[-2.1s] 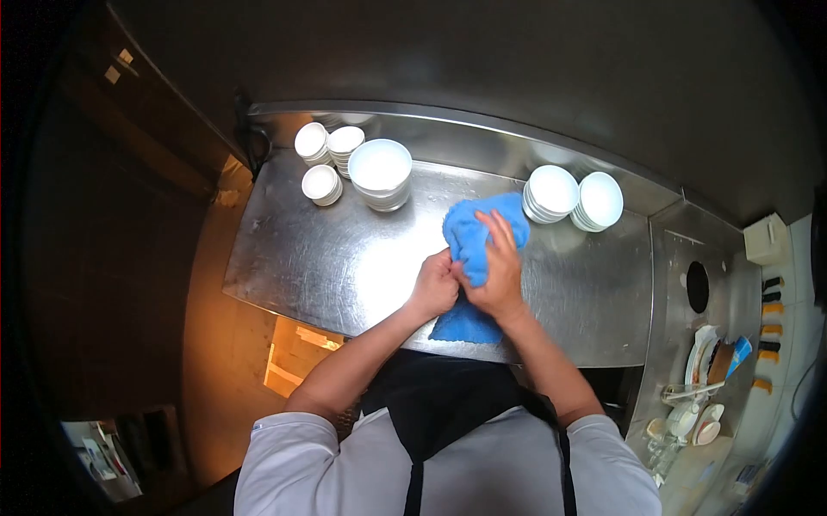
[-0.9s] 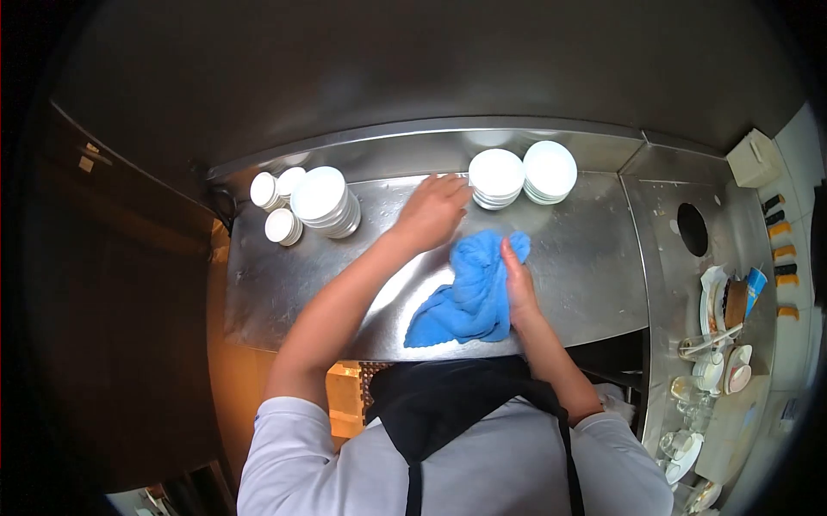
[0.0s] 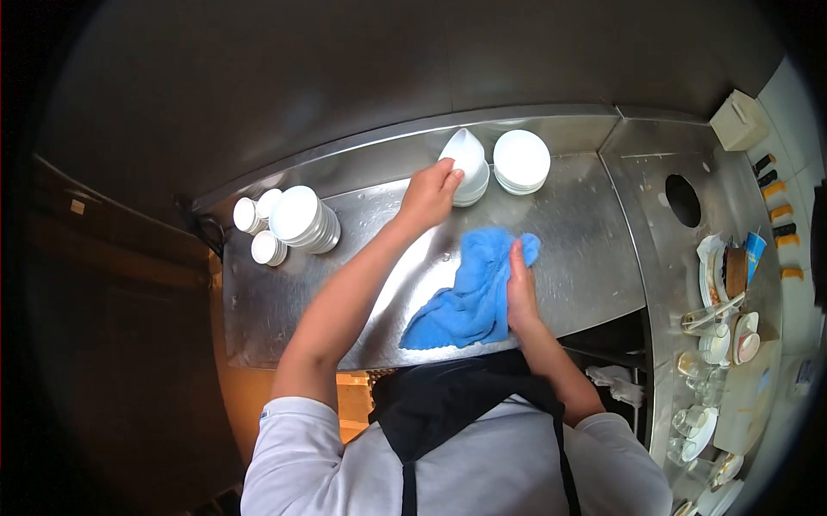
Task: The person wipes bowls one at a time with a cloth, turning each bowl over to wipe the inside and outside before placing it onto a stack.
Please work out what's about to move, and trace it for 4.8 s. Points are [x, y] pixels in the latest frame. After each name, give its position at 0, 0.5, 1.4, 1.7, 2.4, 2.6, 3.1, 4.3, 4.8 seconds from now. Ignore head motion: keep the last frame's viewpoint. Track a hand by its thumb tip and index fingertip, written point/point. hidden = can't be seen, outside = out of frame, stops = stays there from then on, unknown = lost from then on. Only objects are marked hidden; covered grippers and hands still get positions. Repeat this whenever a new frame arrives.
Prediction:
blue cloth: [473, 294] [452, 276] [395, 278] [412, 267] [400, 298] [385, 292] [419, 304] [412, 277] [445, 282]
white bowl: [463, 155] [426, 232] [372, 248] [381, 272] [384, 271] [363, 268] [395, 266] [280, 202] [290, 208]
left hand: [456, 175]/[457, 175] [428, 258]/[430, 258] [368, 248]/[368, 221] [348, 250]/[387, 241] [386, 269]/[376, 243] [354, 262]/[359, 240] [361, 251]/[382, 247] [291, 235]/[298, 226] [376, 218]/[358, 186]
right hand: [518, 243]/[495, 243] [450, 207]/[436, 207] [376, 289]/[384, 247] [395, 278]/[402, 248] [371, 318]/[372, 288] [365, 305]/[370, 280] [409, 238]/[412, 230] [437, 210]/[394, 228] [480, 226]/[436, 239]

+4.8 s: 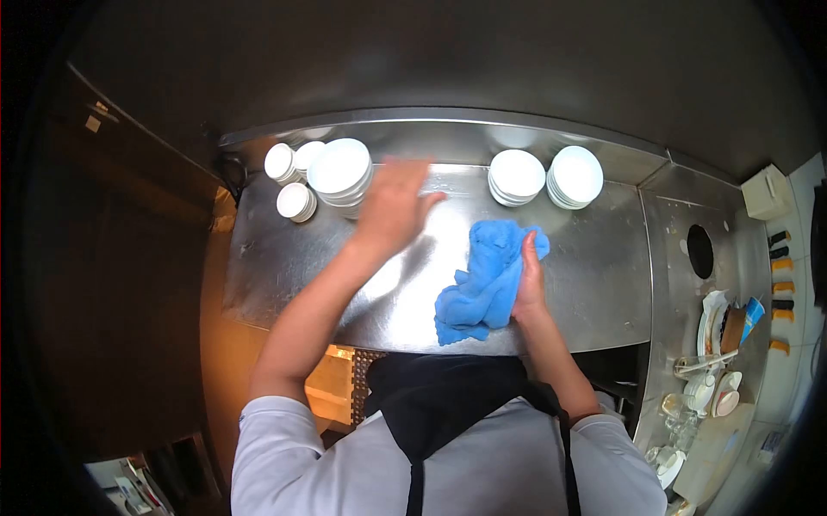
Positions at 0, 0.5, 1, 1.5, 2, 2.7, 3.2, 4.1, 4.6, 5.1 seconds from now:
blue cloth: [488, 279] [518, 291] [509, 271] [482, 272] [443, 262] [438, 275] [417, 273] [382, 282] [386, 278] [415, 316]
white bowl: [517, 174] [522, 168] [500, 240] [456, 247] [420, 240] [417, 247] [397, 251] [368, 273] [365, 258] [408, 231]
left hand: [441, 198]/[431, 161] [525, 191]/[518, 190] [498, 270]/[507, 263] [436, 274]/[452, 264] [413, 219]/[439, 212] [416, 233]/[422, 215] [389, 237]/[406, 225] [357, 250]/[375, 248] [356, 265]/[371, 254] [379, 287]/[381, 275]
right hand: [536, 232]/[487, 233] [567, 250]/[531, 246] [515, 209]/[510, 205] [483, 200]/[466, 193] [425, 296]/[422, 268] [412, 277]/[420, 254] [380, 292]/[396, 259] [350, 301]/[364, 265] [362, 284]/[372, 273] [429, 243]/[415, 237]

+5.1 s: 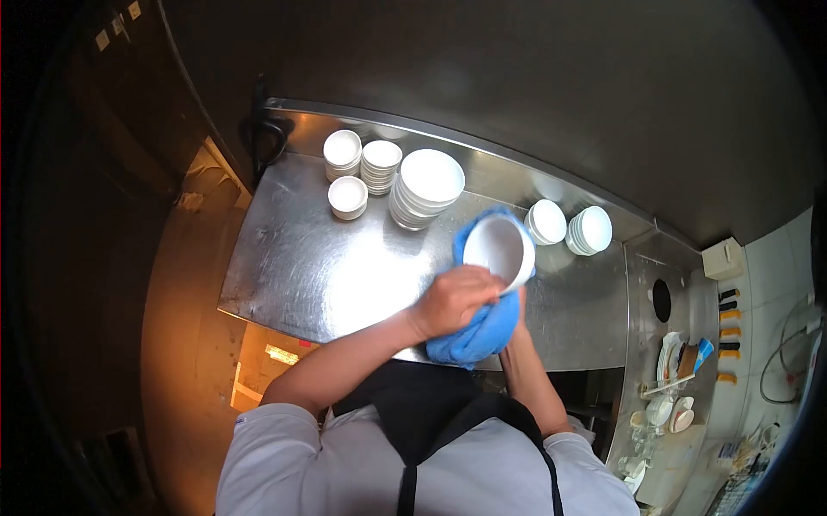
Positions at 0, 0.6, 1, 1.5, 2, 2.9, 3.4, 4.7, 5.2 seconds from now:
blue cloth: [481, 329] [508, 303] [522, 318] [544, 325] [535, 322] [544, 300] [511, 298] [493, 293] [491, 298]
white bowl: [499, 253] [436, 171] stops
white bowl: [548, 221] [548, 221] [548, 221] [533, 236] [526, 238] [525, 294] [496, 264] [483, 251] [477, 259]
left hand: [490, 297]/[499, 287] [434, 205]/[438, 201] [535, 255]/[542, 245] [523, 257]/[519, 256] [528, 254]/[524, 253] [519, 312]/[528, 308] [509, 251]/[515, 239] [492, 251]/[494, 231] [478, 248]/[483, 236]
right hand: [507, 265]/[488, 258] [545, 276]/[531, 268] [556, 291]/[541, 283] [576, 303]/[565, 296] [572, 296]/[562, 289] [553, 251]/[528, 248] [494, 310]/[498, 282] [472, 313]/[474, 281] [481, 316]/[481, 288]

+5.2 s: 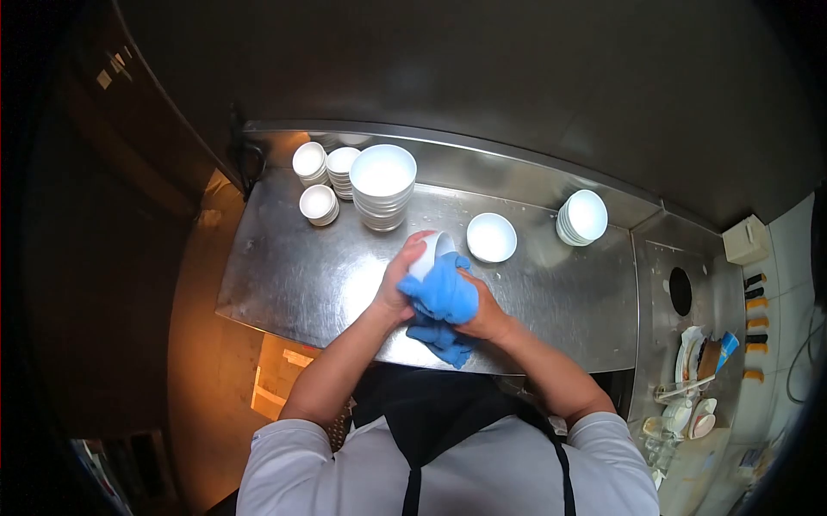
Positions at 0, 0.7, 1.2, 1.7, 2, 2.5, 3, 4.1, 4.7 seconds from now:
blue cloth: [443, 297] [489, 279] [468, 277] [465, 286] [475, 308] [477, 263] [479, 290] [531, 309] [497, 264]
white bowl: [432, 255] [424, 267] [448, 272] [439, 275] [467, 265] [459, 277] [393, 157] [385, 164] [385, 164]
white bowl: [491, 237] [491, 237] [491, 237] [491, 237] [491, 237] [491, 237] [491, 237] [515, 243] [507, 244]
left hand: [423, 244]/[436, 230] [403, 235]/[438, 240] [453, 249]/[464, 245] [433, 236]/[449, 236] [433, 241]/[458, 242] [469, 293]/[471, 286] [401, 199]/[410, 195] [504, 263]/[507, 256] [482, 278]/[485, 270]
right hand: [434, 316]/[431, 286] [497, 275]/[496, 258] [438, 314]/[446, 268] [430, 313]/[437, 268] [495, 242]/[497, 233] [473, 256]/[478, 236] [533, 240]/[496, 237] [566, 277]/[557, 269] [479, 272]/[505, 235]

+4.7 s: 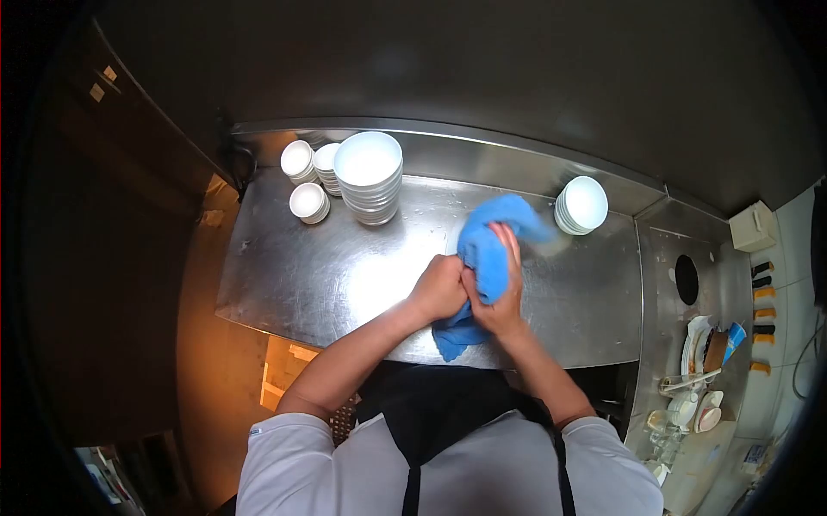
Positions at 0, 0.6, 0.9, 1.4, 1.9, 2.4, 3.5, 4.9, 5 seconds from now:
blue cloth: [485, 261] [499, 277] [473, 284] [450, 294] [453, 301] [473, 278] [490, 293] [532, 272] [529, 275]
white bowl: [487, 241] [467, 245] [446, 264] [423, 279] [433, 279] [434, 261] [366, 151] stops
white footed bowl: [584, 203] [584, 203] [584, 203] [584, 203] [584, 203] [584, 203] [584, 203] [525, 258] [510, 244]
left hand: [473, 274]/[476, 265] [465, 242]/[463, 213] [451, 257]/[446, 230] [435, 241]/[468, 259] [438, 250]/[445, 246] [431, 255]/[442, 248] [373, 184]/[380, 178] [517, 285]/[517, 277] [511, 270]/[510, 260]
right hand: [466, 269]/[492, 230] [496, 255]/[497, 236] [438, 309]/[448, 280] [454, 329]/[446, 303] [428, 308]/[435, 284] [453, 289]/[466, 264] [540, 240]/[499, 245] [527, 234]/[512, 232] [526, 241]/[513, 234]

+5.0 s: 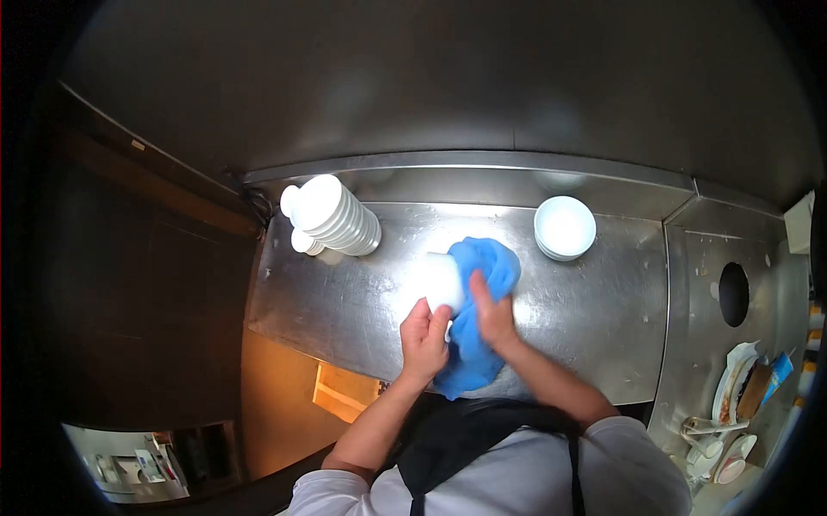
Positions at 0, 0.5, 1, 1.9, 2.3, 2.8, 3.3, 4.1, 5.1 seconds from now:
blue cloth: [476, 313] [440, 322] [438, 317] [411, 342] [440, 313] [424, 342] [461, 342] [529, 351] [474, 360]
white footed bowl: [439, 284] [399, 278] [364, 311] [382, 316] [373, 292] [379, 281] [360, 274] [368, 284] [368, 284]
white footed bowl: [565, 226] [565, 226] [565, 226] [565, 226] [565, 226] [565, 226] [565, 226] [565, 210] [433, 294]
left hand: [447, 310]/[450, 298] [367, 291]/[371, 257] [349, 280]/[388, 283] [373, 284]/[402, 284] [363, 292]/[382, 285] [405, 314]/[401, 303] [383, 304]/[386, 292] [560, 241]/[559, 238] [404, 316]/[426, 289]
right hand: [468, 277]/[464, 267] [436, 260]/[435, 246] [428, 312]/[430, 290] [393, 322]/[394, 300] [435, 300]/[443, 280] [427, 269]/[411, 277] [523, 303]/[496, 292] [599, 317]/[576, 306] [476, 294]/[464, 273]

